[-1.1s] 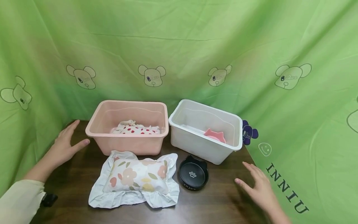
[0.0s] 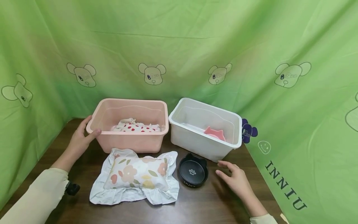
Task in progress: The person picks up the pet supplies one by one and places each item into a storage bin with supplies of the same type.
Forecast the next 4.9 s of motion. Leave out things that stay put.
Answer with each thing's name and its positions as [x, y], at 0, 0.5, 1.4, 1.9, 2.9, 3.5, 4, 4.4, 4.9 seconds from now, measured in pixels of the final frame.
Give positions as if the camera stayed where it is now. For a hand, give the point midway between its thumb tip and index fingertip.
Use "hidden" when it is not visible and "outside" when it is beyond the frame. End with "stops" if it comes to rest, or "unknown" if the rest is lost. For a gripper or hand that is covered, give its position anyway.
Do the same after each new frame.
black paw-print pet bowl: [193, 171] [193, 171] [193, 172] [192, 171] [200, 165] [207, 154] [209, 142] [211, 126] [203, 115]
right hand: [227, 166] [221, 164] [214, 162] [213, 161] [215, 152] [222, 139] [225, 126] [227, 109] [217, 101]

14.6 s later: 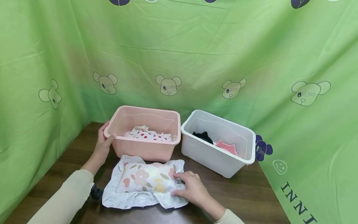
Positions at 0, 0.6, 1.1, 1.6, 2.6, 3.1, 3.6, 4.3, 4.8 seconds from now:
ruffled floral pillow: [147, 180] [147, 180] [146, 181] [149, 182] [150, 162] [151, 139] [149, 123] [146, 110] [144, 106]
left hand: [121, 128] [121, 129] [121, 129] [121, 129] [121, 129] [124, 121] unknown
right hand: [182, 184] [181, 184] [181, 182] [184, 182] [197, 166] [196, 145] [193, 129] [187, 114] [181, 107]

